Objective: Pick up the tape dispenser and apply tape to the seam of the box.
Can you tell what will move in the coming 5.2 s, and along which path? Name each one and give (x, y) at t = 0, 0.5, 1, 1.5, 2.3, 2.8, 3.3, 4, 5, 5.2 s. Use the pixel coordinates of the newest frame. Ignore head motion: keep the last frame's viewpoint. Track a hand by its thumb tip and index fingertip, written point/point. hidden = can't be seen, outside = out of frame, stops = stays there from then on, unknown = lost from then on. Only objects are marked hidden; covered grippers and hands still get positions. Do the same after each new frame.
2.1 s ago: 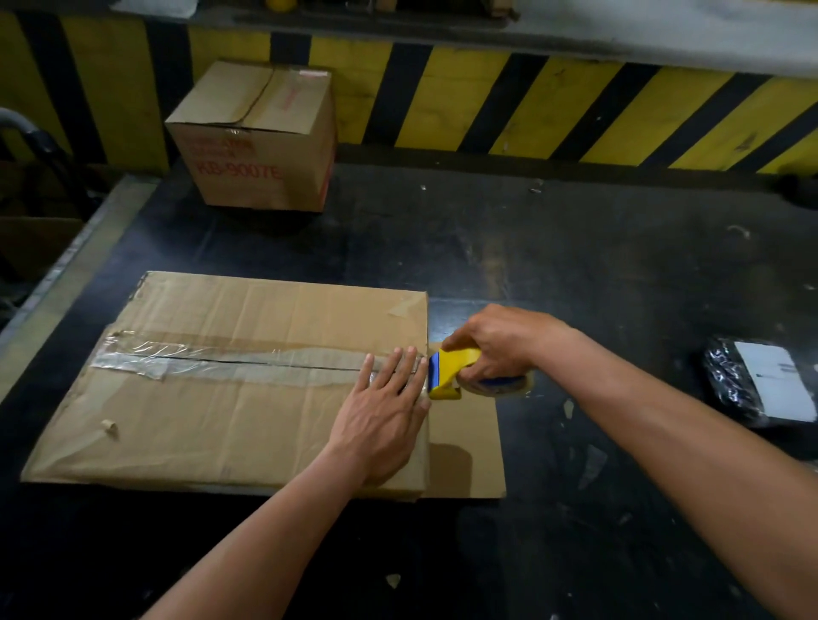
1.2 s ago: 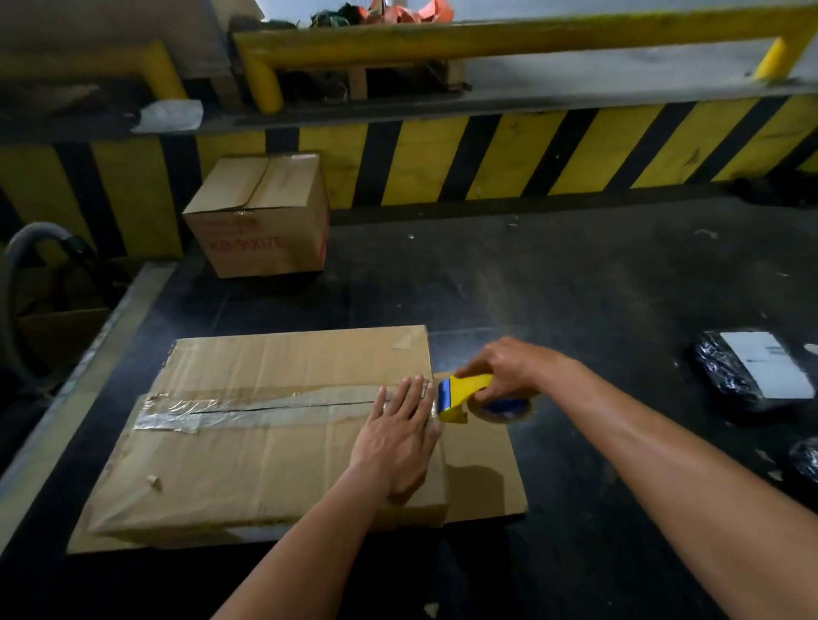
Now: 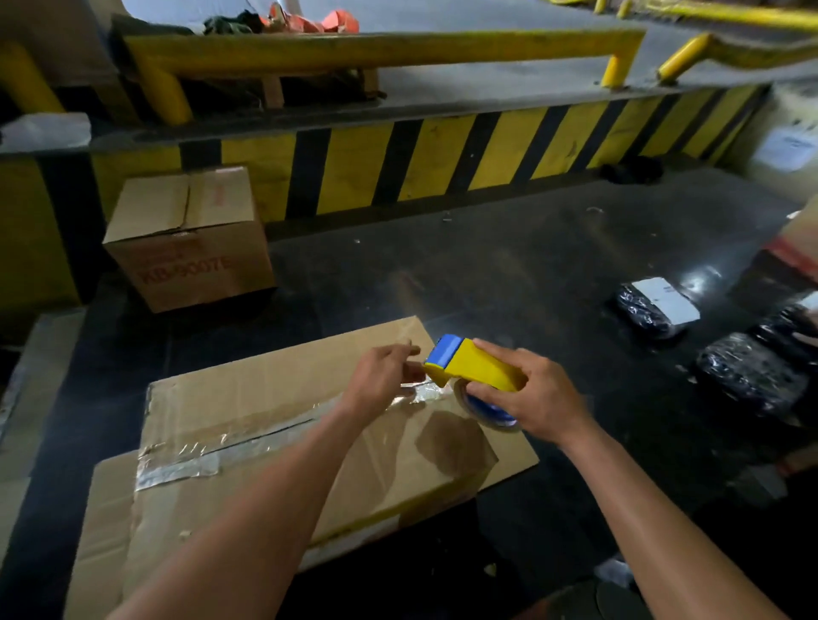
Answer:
yellow and blue tape dispenser: (478, 376) (435, 377) (432, 367) (419, 343) (432, 335) (427, 333) (426, 338) (420, 338) stops
left hand: (408, 345)/(421, 357) (394, 341)/(409, 344) (393, 345)/(408, 336) (378, 332)/(392, 325) (414, 306)/(415, 305) (407, 309)/(410, 303) (410, 313)/(415, 308) (408, 317)/(412, 316) stops
right hand: (470, 386)/(477, 336) (434, 395)/(444, 338) (434, 386)/(445, 334) (415, 356)/(433, 313) (420, 340)/(443, 309) (413, 343)/(437, 310) (413, 343)/(434, 322) (411, 340)/(428, 321) stops

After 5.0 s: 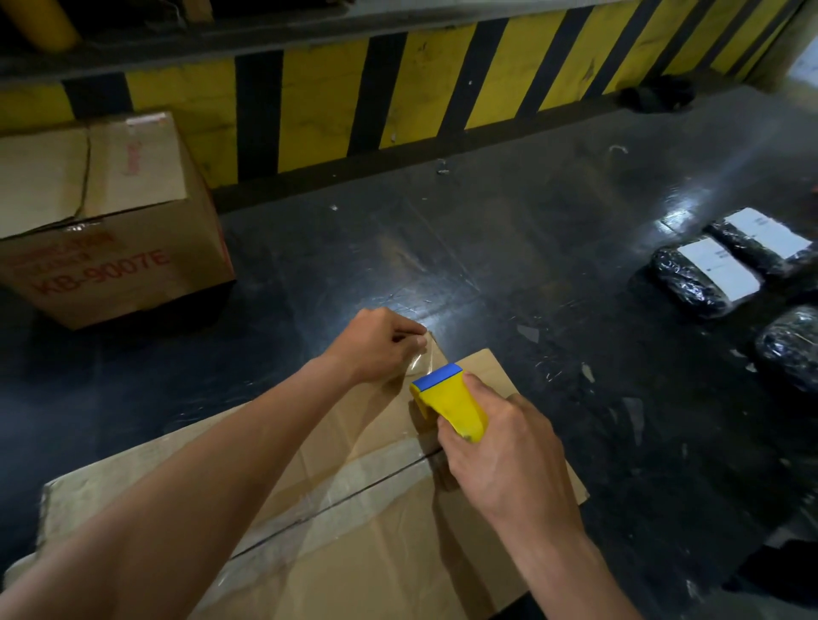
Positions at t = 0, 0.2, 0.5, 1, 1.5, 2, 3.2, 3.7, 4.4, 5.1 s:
yellow and blue tape dispenser: (450, 401) (451, 398) (481, 439) (473, 438) (505, 486) (525, 514) (547, 563) (569, 607) outside outside
left hand: (418, 338)/(423, 331) (417, 336)/(419, 327) (418, 331)/(420, 325) (439, 381)/(447, 340) (450, 377)/(447, 330) (474, 421)/(465, 360) (500, 461)/(485, 399) (501, 461)/(484, 398) (494, 491)/(495, 438) (516, 506)/(499, 431)
right hand: (438, 409)/(459, 362) (438, 406)/(462, 358) (469, 451)/(489, 391) (464, 445)/(481, 405) (496, 492)/(511, 438) (521, 521)/(538, 454) (536, 575)/(553, 500) outside/(575, 546) outside/(598, 575) outside/(618, 598)

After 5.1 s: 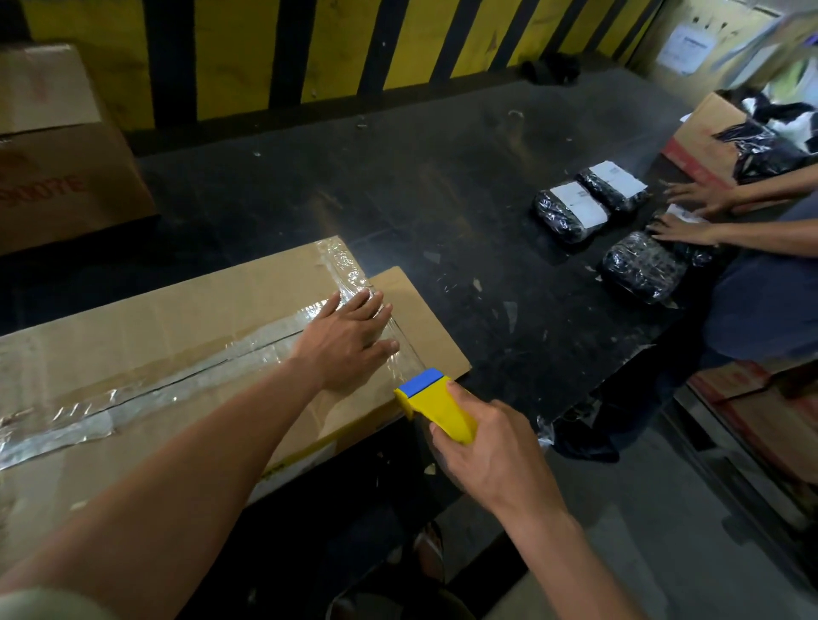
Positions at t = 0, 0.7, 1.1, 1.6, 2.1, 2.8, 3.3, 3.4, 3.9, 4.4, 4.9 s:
yellow and blue tape dispenser: (436, 405) (449, 417) (439, 421) (434, 461) (469, 401) (193, 380) (55, 386) (58, 387) (55, 383) (9, 370) (2, 382)
wide plain cardboard box with taped seam: (204, 377) (204, 377) (204, 377) (204, 377) (204, 377) (204, 377) (235, 391) (237, 393) (244, 393) (224, 388) (224, 388)
left hand: (395, 339)/(389, 301) (418, 350)/(387, 298) (422, 365)/(387, 297) (422, 364)/(388, 298) (394, 342)/(376, 314) (86, 410)/(60, 379) (6, 440)/outside (13, 444)/(6, 418) (17, 433)/(17, 408) (12, 339)/(50, 350) outside/(42, 350)
right hand: (431, 418)/(448, 365) (444, 433)/(461, 377) (433, 432)/(447, 387) (429, 476)/(434, 428) (465, 418)/(469, 374) (174, 389)/(182, 329) (19, 401)/(61, 342) (23, 398)/(66, 337) (22, 395)/(65, 327) outside/(35, 314) outside/(23, 324)

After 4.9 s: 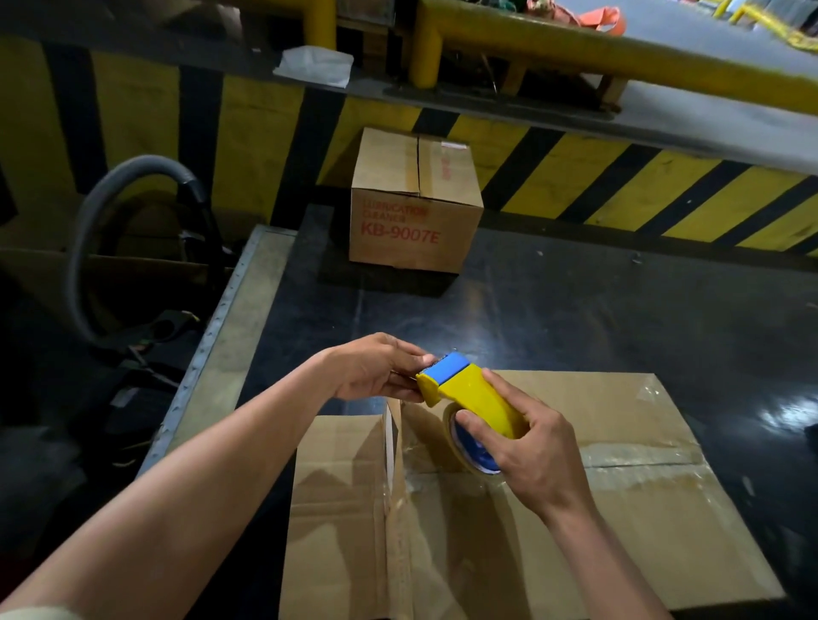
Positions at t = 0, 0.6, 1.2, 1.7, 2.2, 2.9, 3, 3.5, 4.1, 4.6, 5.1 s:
yellow and blue tape dispenser: (470, 403) (468, 404) (467, 403) (471, 405) (480, 399) (474, 396) (473, 399) (448, 434) (453, 435) (438, 438) (436, 437)
left hand: (432, 359)/(439, 369) (424, 363)/(434, 371) (426, 361)/(430, 375) (427, 366)/(429, 378) (428, 360)/(433, 371) (434, 350)/(439, 359) (433, 349)/(436, 356) (413, 349)/(416, 353) (430, 351)/(425, 350) (422, 364)/(419, 363) (419, 361)/(416, 362)
right hand: (463, 417)/(488, 364) (463, 422)/(488, 367) (464, 422)/(489, 366) (465, 423)/(490, 368) (475, 418)/(498, 362) (459, 409)/(492, 359) (461, 412)/(492, 365) (432, 451)/(470, 397) (435, 444)/(475, 394) (417, 446)/(449, 398) (421, 441)/(451, 397)

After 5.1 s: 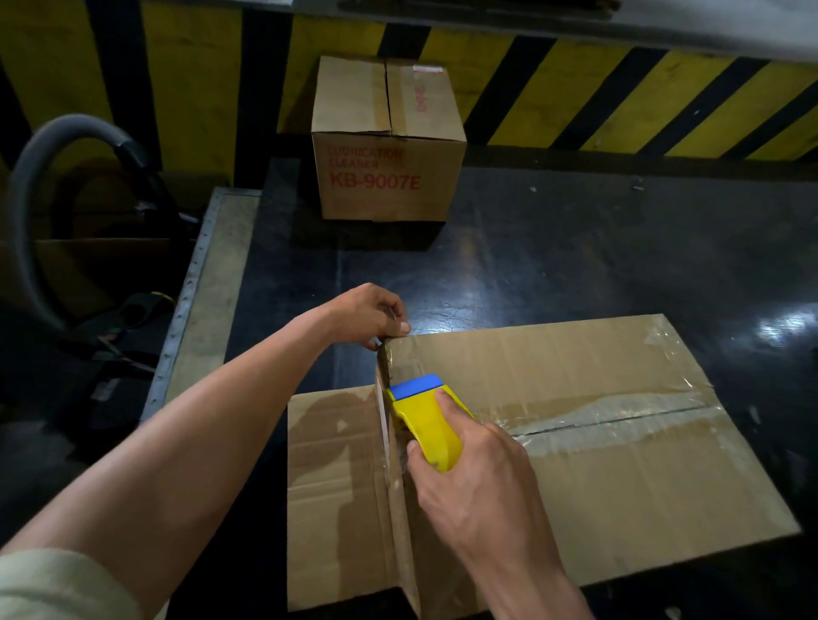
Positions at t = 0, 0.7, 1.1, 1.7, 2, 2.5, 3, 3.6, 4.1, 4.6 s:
yellow and blue tape dispenser: (426, 421) (424, 417) (423, 416) (423, 414) (418, 416) (432, 460) (438, 467) (445, 512) (455, 532) (465, 555)
wide plain cardboard box with taped seam: (562, 440) (562, 440) (562, 440) (562, 440) (553, 445) (563, 450) (566, 455) stops
left hand: (406, 328)/(403, 329) (405, 331)/(399, 334) (407, 327)/(394, 330) (410, 348)/(410, 332) (414, 350)/(407, 328) (431, 386)/(406, 350) (423, 395)/(433, 359) (429, 404)/(438, 367) (421, 430)/(445, 391) (444, 433)/(446, 376)
right hand: (408, 430)/(440, 372) (410, 421)/(441, 365) (412, 418)/(443, 362) (410, 415)/(435, 367) (412, 430)/(436, 378) (427, 469)/(451, 410) (434, 475)/(459, 411) (439, 523)/(466, 449) (453, 551)/(475, 472) (465, 579)/(487, 490)

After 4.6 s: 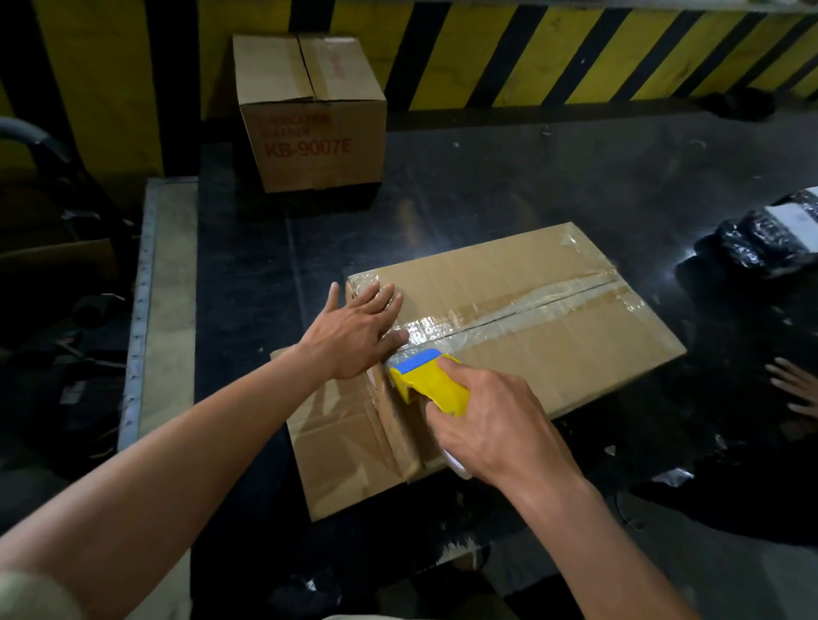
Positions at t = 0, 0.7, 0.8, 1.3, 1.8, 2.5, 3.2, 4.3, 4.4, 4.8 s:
yellow and blue tape dispenser: (429, 385) (452, 416) (455, 412) (449, 429) (463, 455) (457, 472) (461, 481) (482, 517) (487, 526) (479, 524)
wide plain cardboard box with taped seam: (502, 332) (506, 334) (507, 336) (510, 337) (508, 341) (511, 341) (519, 345) (523, 349) stops
left hand: (405, 329)/(399, 290) (423, 338)/(403, 287) (425, 341)/(404, 288) (429, 347)/(407, 287) (434, 361)/(406, 288) (442, 372)/(408, 289) (454, 394)/(415, 302) (466, 410)/(428, 322) (468, 411)/(429, 323) (469, 416)/(428, 323)
right hand: (430, 395)/(439, 340) (451, 421)/(462, 369) (456, 413)/(467, 367) (443, 445)/(460, 380) (457, 479)/(476, 401) (442, 494)/(468, 420) (450, 502)/(473, 425) (475, 548)/(488, 468) (480, 562)/(495, 474) (471, 550)/(489, 471)

